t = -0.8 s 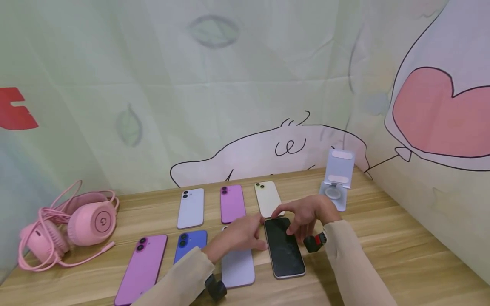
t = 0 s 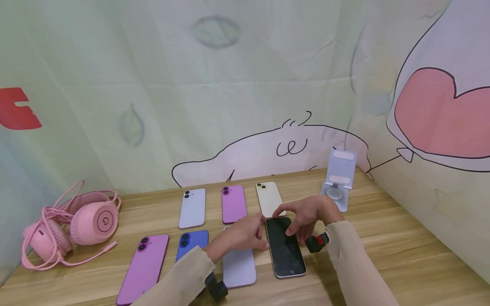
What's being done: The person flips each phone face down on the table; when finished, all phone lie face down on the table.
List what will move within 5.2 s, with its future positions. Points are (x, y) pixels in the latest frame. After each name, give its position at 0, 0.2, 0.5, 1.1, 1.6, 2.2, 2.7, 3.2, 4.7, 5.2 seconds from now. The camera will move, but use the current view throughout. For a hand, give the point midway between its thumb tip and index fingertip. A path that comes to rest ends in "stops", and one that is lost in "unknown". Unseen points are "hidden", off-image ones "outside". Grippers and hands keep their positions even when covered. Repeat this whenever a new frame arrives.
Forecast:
white phone with black screen: (285, 247) (285, 247) (286, 247) (274, 250) (271, 247) (277, 248) (279, 248) (281, 249) (286, 245) (284, 242)
left hand: (258, 234) (258, 234) (258, 233) (268, 234) (246, 230) (250, 233) (253, 231) (256, 230) (259, 224) (261, 220)
right hand: (271, 225) (271, 225) (271, 224) (264, 223) (262, 225) (265, 226) (267, 226) (269, 226) (262, 222) (256, 218)

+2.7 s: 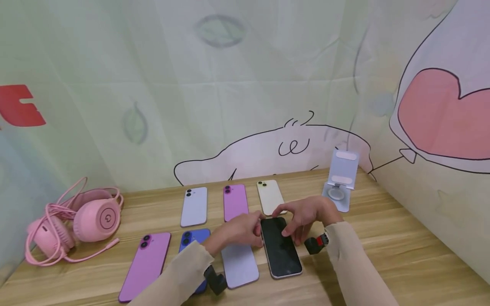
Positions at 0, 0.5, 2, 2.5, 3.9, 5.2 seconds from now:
left hand: (255, 230) (258, 229) (261, 223) (262, 219) (264, 227) (257, 230)
right hand: (268, 225) (270, 225) (263, 222) (257, 218) (271, 220) (273, 225)

